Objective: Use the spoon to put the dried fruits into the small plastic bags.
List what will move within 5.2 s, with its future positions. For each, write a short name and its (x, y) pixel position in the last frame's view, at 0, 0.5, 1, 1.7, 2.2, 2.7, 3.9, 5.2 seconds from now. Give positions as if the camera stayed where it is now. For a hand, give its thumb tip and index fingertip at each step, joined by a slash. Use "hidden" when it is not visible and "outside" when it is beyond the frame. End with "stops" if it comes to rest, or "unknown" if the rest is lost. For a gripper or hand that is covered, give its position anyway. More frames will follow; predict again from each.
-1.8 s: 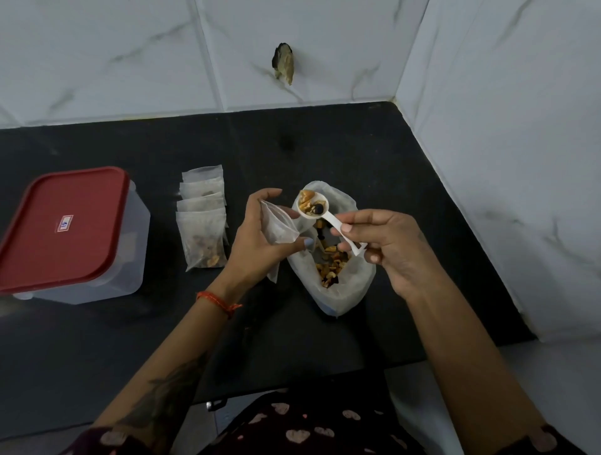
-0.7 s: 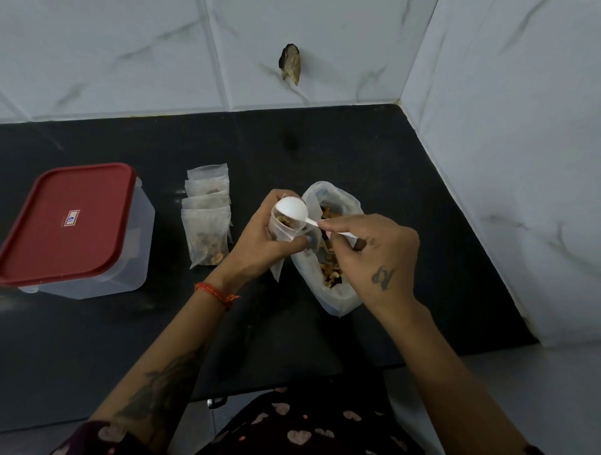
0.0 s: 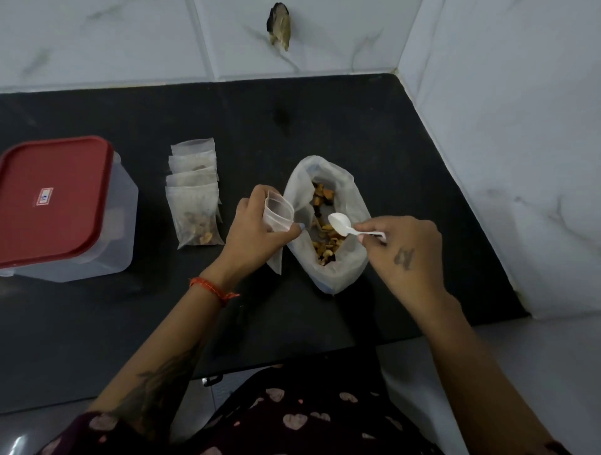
white plastic measuring spoon: (353, 231) (347, 242) (346, 245) (341, 248) (348, 238) (354, 196) (334, 187) (325, 235)
small clear zip bag: (277, 225) (293, 256) (287, 256) (295, 251) (280, 243) (295, 216) (300, 204) (282, 235)
left hand: (304, 222)/(282, 194) (317, 251)/(284, 229) (304, 255)/(280, 230) (311, 251)/(285, 221) (313, 237)/(273, 208) (333, 226)/(303, 180) (336, 217)/(321, 173) (301, 233)/(284, 211)
right hand: (360, 232)/(352, 217) (356, 241)/(344, 233) (353, 247)/(344, 241) (351, 256)/(343, 246) (360, 250)/(352, 240) (372, 212)/(365, 201) (353, 200)/(349, 180) (343, 245)/(328, 238)

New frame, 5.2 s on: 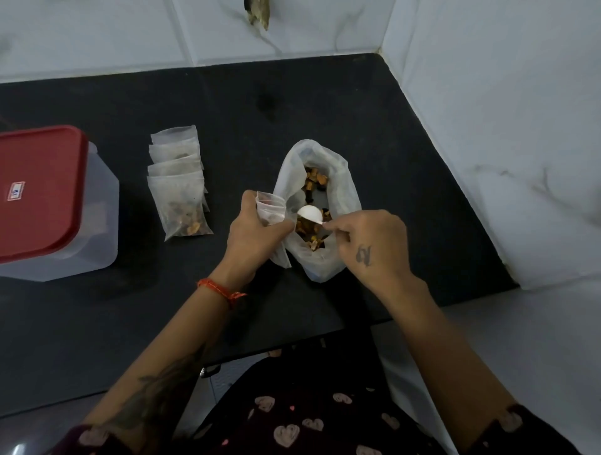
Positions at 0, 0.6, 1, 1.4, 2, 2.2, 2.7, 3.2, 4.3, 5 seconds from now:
white plastic measuring spoon: (316, 219) (327, 233) (332, 237) (330, 237) (337, 240) (338, 239) (332, 238) (331, 238) (331, 243) (333, 238)
small clear zip bag: (272, 220) (273, 237) (272, 236) (278, 238) (273, 234) (276, 233) (272, 235) (273, 236) (265, 234) (266, 231)
left hand: (291, 217)/(272, 196) (310, 215)/(269, 207) (293, 234)/(271, 215) (310, 245)/(276, 218) (299, 241)/(279, 215) (302, 239)/(282, 214) (298, 244)/(284, 217) (299, 242)/(282, 215) (287, 243)/(274, 219) (290, 237)/(274, 213)
right hand: (334, 227)/(318, 221) (341, 229)/(326, 223) (348, 231)/(331, 227) (345, 238)/(332, 232) (349, 248)/(340, 239) (350, 246)/(342, 238) (339, 239)/(332, 233) (343, 247)/(335, 237) stops

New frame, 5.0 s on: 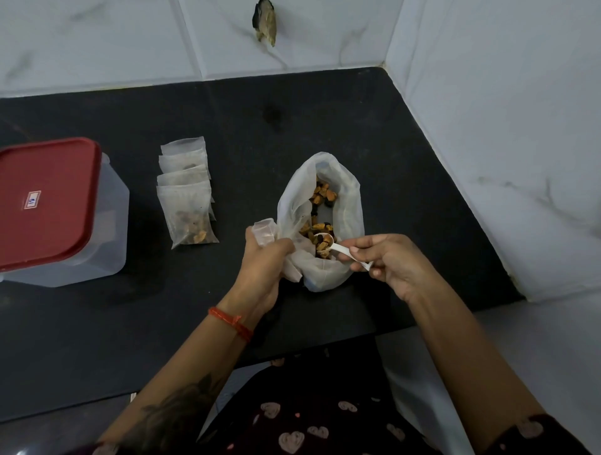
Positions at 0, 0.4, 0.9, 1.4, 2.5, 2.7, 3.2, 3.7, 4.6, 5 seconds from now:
white plastic measuring spoon: (337, 248) (342, 241) (340, 201) (306, 192) (329, 214) (324, 229) (305, 226) stops
small clear zip bag: (270, 240) (274, 243) (274, 221) (279, 202) (279, 191) (274, 194) (269, 189) (259, 175) (222, 200) (224, 212)
left hand: (294, 246)/(279, 223) (305, 230)/(275, 219) (310, 223)/(272, 190) (322, 204)/(289, 173) (322, 199)/(286, 165) (317, 202)/(280, 171) (310, 196)/(272, 169) (273, 186)/(248, 144) (209, 168)/(211, 153) (213, 167)/(214, 147)
right hand: (350, 254)/(340, 246) (355, 249)/(345, 239) (359, 212)/(347, 200) (321, 200)/(308, 177) (339, 220)/(338, 210) (334, 232)/(332, 228) (274, 184)/(277, 172) (292, 166)/(279, 160) (243, 187)/(244, 183) (244, 191)/(248, 185)

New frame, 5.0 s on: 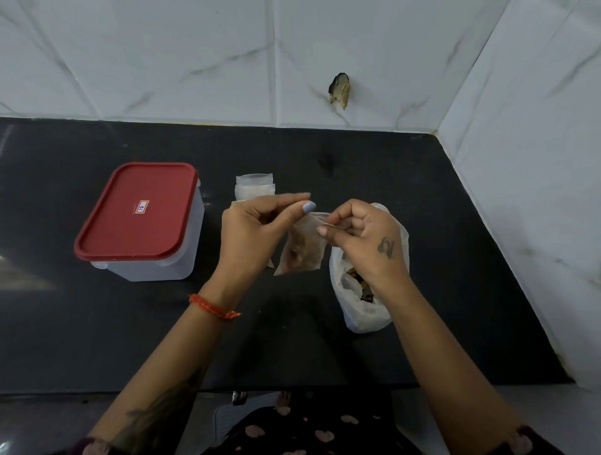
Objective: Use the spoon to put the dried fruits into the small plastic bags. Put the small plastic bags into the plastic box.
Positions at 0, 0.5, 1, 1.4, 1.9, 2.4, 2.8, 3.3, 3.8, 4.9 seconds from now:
white plastic measuring spoon: (371, 268) (371, 268) (371, 268) (371, 268) (371, 268) (371, 268) (371, 268) (374, 266) (409, 265) (468, 265)
small clear zip bag: (304, 244) (314, 239) (314, 243) (305, 252) (269, 272) (253, 263) (257, 262) stops
large blue-zip bag of dried fruits: (362, 280) (362, 280) (362, 280) (362, 280) (362, 280) (362, 280) (362, 280) (362, 280) (379, 267) (389, 262)
left hand: (305, 208)/(306, 191) (304, 213)/(308, 218) (310, 217)/(314, 219) (295, 225)/(302, 231) (256, 245)/(259, 245) (232, 235)/(233, 234) (243, 233)/(225, 227) (374, 268)/(330, 226) (372, 286)/(346, 239) (369, 264)/(362, 253)
right hand: (318, 229)/(324, 225) (328, 221)/(329, 217) (324, 217)/(322, 219) (325, 218)/(319, 226) (279, 235)/(277, 244) (273, 234)/(271, 236) (267, 232)/(278, 222) (378, 262)/(388, 240) (404, 277)/(403, 265) (410, 286)/(408, 282)

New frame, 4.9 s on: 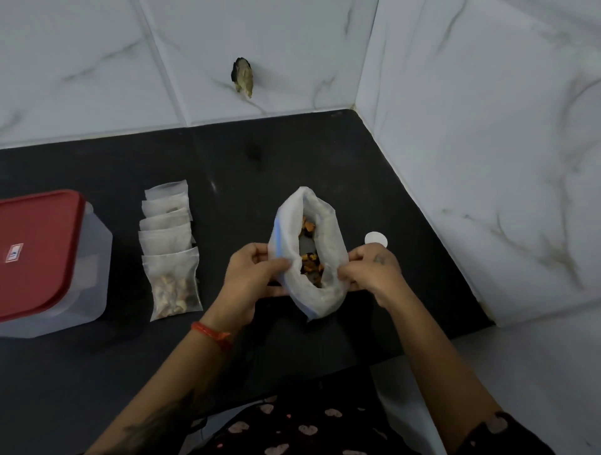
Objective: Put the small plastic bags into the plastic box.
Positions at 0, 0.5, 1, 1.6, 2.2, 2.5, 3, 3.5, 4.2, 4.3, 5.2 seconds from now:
large blue-zip bag of dried fruits: (309, 253) (289, 236) (264, 223) (264, 238) (272, 228) (272, 224) (266, 207) (269, 202) (268, 192) (269, 185) (273, 248)
left hand: (290, 260)/(282, 249) (260, 227)/(249, 231) (218, 215)/(210, 204) (233, 187)/(230, 213) (219, 190)/(220, 193) (221, 186)/(221, 194) (213, 178)/(214, 179) (208, 183)/(208, 180) (194, 170)/(191, 167) (191, 168)/(192, 171) (222, 265)/(219, 254)
right hand: (339, 271)/(337, 267) (311, 235)/(319, 230) (303, 224)/(307, 198) (302, 236)/(299, 216) (309, 243)/(314, 245) (327, 232)/(328, 229) (325, 209)/(323, 204) (343, 202)/(343, 193) (339, 187)/(344, 177) (345, 184)/(347, 179) (243, 210)/(250, 202)

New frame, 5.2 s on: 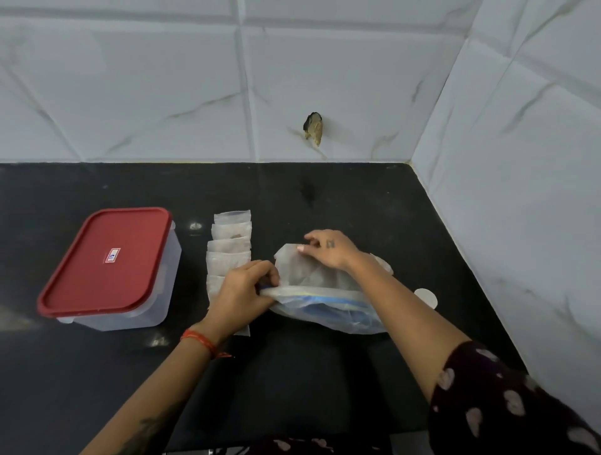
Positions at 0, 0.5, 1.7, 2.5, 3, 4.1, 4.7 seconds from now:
large blue-zip bag of dried fruits: (327, 289) (322, 281) (325, 269) (323, 264) (327, 264) (338, 275) (336, 274)
left hand: (276, 296)/(277, 286) (273, 295)/(265, 289) (365, 301)/(369, 284) (359, 336)/(362, 324) (361, 308)/(372, 305) (286, 280)/(280, 273) (266, 292)/(277, 275)
right hand: (299, 246)/(305, 239) (315, 230)/(319, 232) (394, 263)/(395, 254) (389, 254)/(388, 249) (391, 255)/(386, 244) (401, 315)/(401, 313) (398, 327)/(397, 313)

